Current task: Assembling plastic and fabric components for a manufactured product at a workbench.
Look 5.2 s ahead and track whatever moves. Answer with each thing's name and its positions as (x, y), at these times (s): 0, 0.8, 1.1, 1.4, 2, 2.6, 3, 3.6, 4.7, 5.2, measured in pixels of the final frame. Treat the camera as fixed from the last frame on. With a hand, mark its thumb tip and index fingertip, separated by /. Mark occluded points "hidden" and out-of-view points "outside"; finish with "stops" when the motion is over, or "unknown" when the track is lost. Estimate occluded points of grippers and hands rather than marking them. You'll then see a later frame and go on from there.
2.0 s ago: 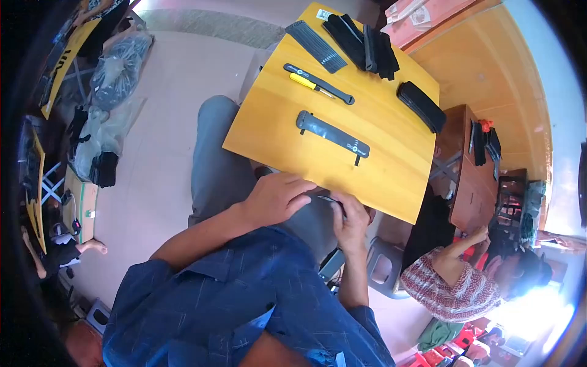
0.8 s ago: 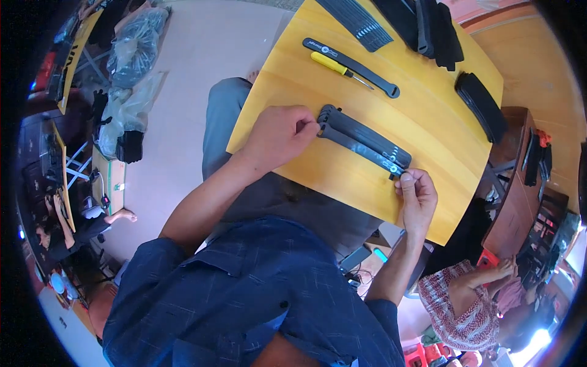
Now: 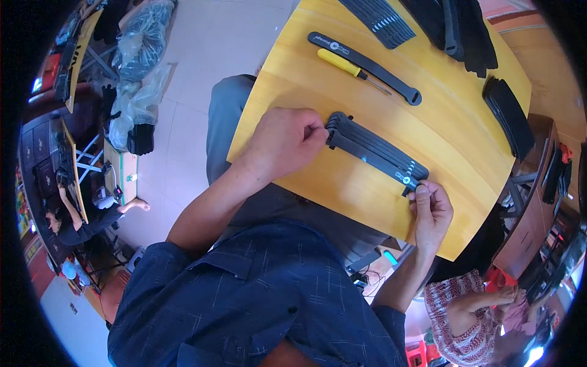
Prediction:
grey strap with white logo: (369, 159) (370, 157) (371, 158) (371, 158) (372, 158) (370, 157) (370, 156) (370, 155) (371, 153) (377, 148)
left hand: (323, 132)/(316, 134) (321, 131)/(312, 133) (321, 132)/(313, 135) (323, 132)/(315, 133) (320, 130)/(310, 134) (322, 131)/(315, 133) (323, 130)/(314, 134) (323, 131)/(315, 134) (324, 128)/(315, 130) (327, 119)/(320, 120)
right hand: (421, 185)/(418, 182) (420, 184)/(416, 185) (420, 184)/(417, 185) (420, 185)/(417, 187) (417, 181)/(415, 186) (419, 181)/(417, 188) (419, 180)/(418, 187) (421, 179)/(419, 185) (419, 176)/(418, 184) (421, 168)/(420, 173)

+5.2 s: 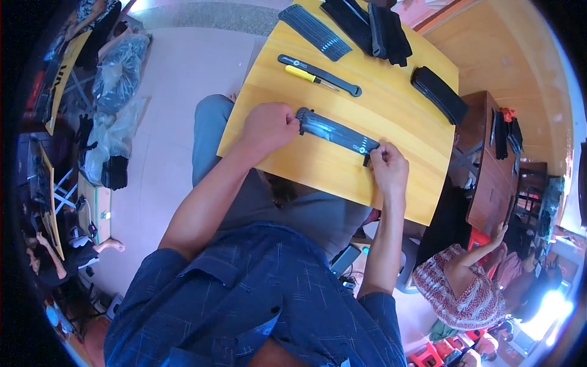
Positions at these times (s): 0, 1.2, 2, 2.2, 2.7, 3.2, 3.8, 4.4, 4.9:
yellow-handled screwdriver: (310, 77) (310, 77) (310, 77) (310, 77) (309, 79) (302, 95) (268, 143) (284, 153) (283, 155)
grey strap with white logo: (321, 74) (321, 74) (321, 74) (321, 74) (321, 74) (313, 70) (297, 145) (298, 152) (298, 151)
left hand: (293, 122)/(287, 124) (305, 163)/(303, 120) (305, 158)/(304, 117) (302, 157)/(302, 118) (314, 103)/(324, 83) (297, 101)/(303, 95) (263, 151)/(269, 139) (279, 161)/(286, 147) (277, 167)/(285, 150)
right hand: (374, 151)/(375, 157) (334, 167)/(353, 137) (307, 165)/(332, 129) (343, 175)/(370, 147) (360, 122)/(371, 100) (333, 86)/(333, 74) (322, 152)/(320, 143) (312, 152)/(314, 141) (308, 151)/(307, 146)

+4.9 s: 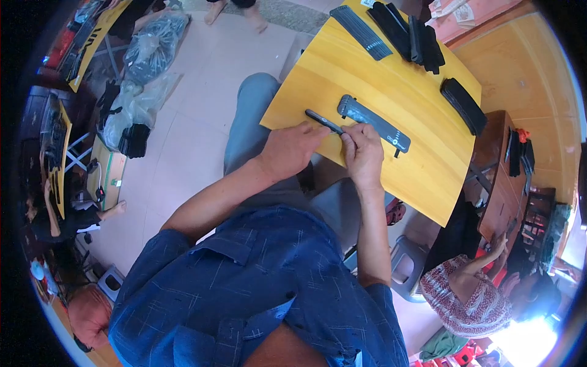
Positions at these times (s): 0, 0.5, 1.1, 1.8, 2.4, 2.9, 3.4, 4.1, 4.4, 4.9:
yellow-handled screwdriver: (326, 133) (332, 133) (333, 132) (331, 131) (319, 122) (316, 120) (310, 115) (303, 116) stops
left hand: (316, 145)/(325, 131) (321, 144)/(333, 133) (322, 138)/(330, 133) (321, 133)/(327, 125) (311, 125)/(315, 119) (310, 120)/(317, 114) (300, 116)/(309, 109) (296, 119)/(302, 112) stops
right hand: (346, 136)/(346, 131) (346, 134)/(346, 130) (346, 135)/(346, 131) (344, 137)/(345, 132) (344, 136)/(344, 132) (344, 135)/(345, 132) (340, 132)/(343, 129) (317, 120)/(321, 119) (316, 120)/(320, 120) (316, 116)/(320, 118)

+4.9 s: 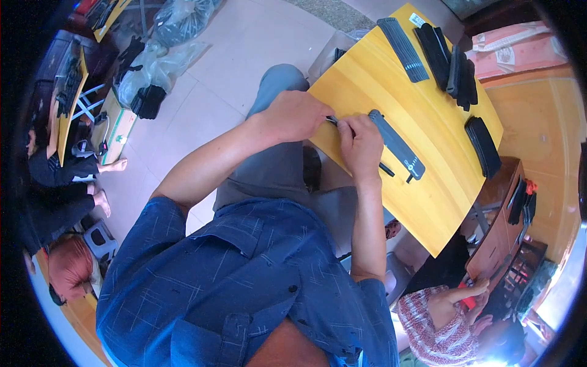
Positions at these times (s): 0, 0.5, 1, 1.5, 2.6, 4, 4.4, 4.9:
yellow-handled screwdriver: (327, 118) (328, 115) (324, 112) (322, 112) hidden (327, 131) (324, 143) hidden
grey strap with white logo: (354, 139) (355, 138) (353, 137) (353, 138) (356, 138) hidden (329, 149) (330, 157)
left hand: (321, 118)/(325, 117) (322, 110)/(328, 112) (318, 109)/(327, 111) (315, 108)/(327, 112) (324, 107)/(331, 115) (329, 141)/(319, 149) (325, 153)/(313, 156) (328, 158)/(316, 164)
right hand: (341, 123)/(344, 126) (342, 122)/(344, 124) (342, 122)/(344, 124) (340, 124)/(343, 125) (340, 125)/(342, 121) (331, 146)/(335, 146) (330, 156)/(334, 156) (331, 167)/(338, 167)

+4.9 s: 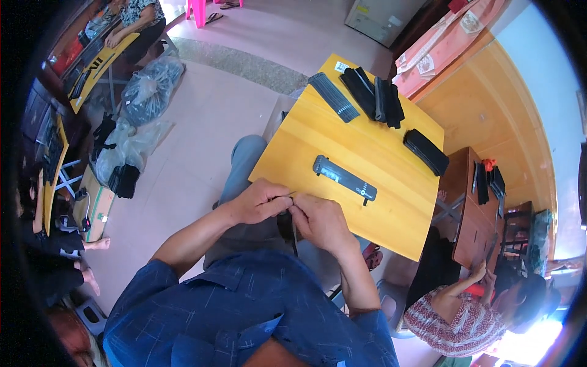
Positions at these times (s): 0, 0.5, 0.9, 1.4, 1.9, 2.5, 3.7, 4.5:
yellow-handled screwdriver: hidden hidden hidden (202, 157) (233, 169) (256, 185) (271, 180) (276, 175)
grey strap with white logo: (291, 200) (304, 197) (326, 207) (278, 152) (289, 187) (301, 211) (317, 196) (321, 195)
plain black fabric strap: hidden hidden (351, 199) (449, 203) (413, 194) (417, 180) stops
left hand: (290, 201)/(281, 209) (299, 193)/(292, 208) (301, 193)/(295, 210) (229, 165)/(236, 181) (243, 167)/(246, 185) (267, 185)/(268, 203) (271, 182)/(278, 182) (282, 162)/(286, 161)
right hand: (294, 207)/(300, 207) (305, 199)/(310, 210) (361, 198)/(358, 208) (452, 202)/(446, 204) (435, 197)/(430, 204) (403, 184)/(412, 178) (306, 190)/(307, 185) (304, 192)/(306, 191)

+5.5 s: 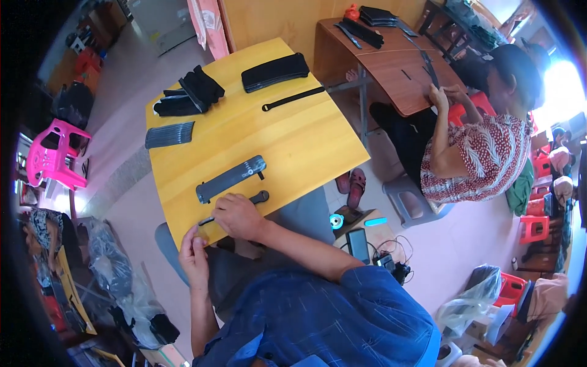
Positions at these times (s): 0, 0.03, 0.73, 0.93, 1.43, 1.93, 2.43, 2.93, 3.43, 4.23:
yellow-handled screwdriver: (200, 235) (201, 236) (215, 230) (220, 227) (219, 224) stops
left hand: (198, 239)/(196, 227) (197, 240)/(196, 228) (216, 247)/(213, 230) (220, 243)/(219, 227) (221, 240)/(218, 223) stops

